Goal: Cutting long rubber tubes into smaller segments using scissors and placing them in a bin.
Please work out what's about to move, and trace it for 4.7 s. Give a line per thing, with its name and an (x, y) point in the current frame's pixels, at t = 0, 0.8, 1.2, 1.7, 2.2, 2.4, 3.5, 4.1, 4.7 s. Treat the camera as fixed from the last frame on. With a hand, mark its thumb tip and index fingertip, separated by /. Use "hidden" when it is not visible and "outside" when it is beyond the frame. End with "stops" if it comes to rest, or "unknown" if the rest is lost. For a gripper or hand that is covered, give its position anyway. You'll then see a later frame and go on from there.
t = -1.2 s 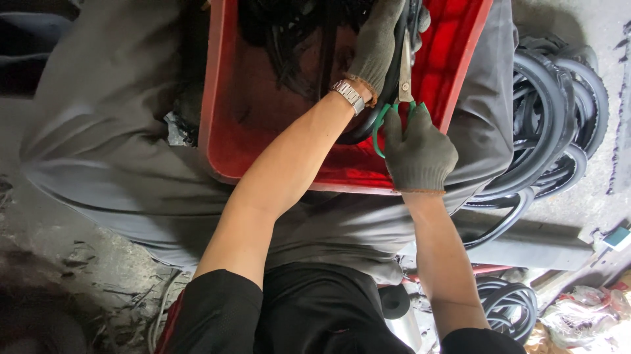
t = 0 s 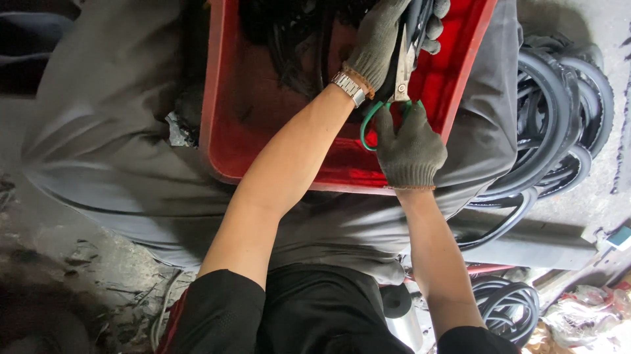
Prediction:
green-handled scissors: (401, 90) (401, 89) (397, 93) (400, 84) (403, 82) (403, 87) (400, 86) (400, 95) (410, 69)
left hand: outside outside outside outside/(426, 3) outside outside/(415, 0) outside outside/(414, 0) outside
right hand: (381, 110)/(405, 111) (383, 109)/(402, 110) (380, 113)/(401, 119) (379, 104)/(407, 106) (387, 104)/(407, 106) (390, 107)/(407, 111) (383, 106)/(408, 105) (387, 113)/(407, 117) (391, 92)/(414, 95)

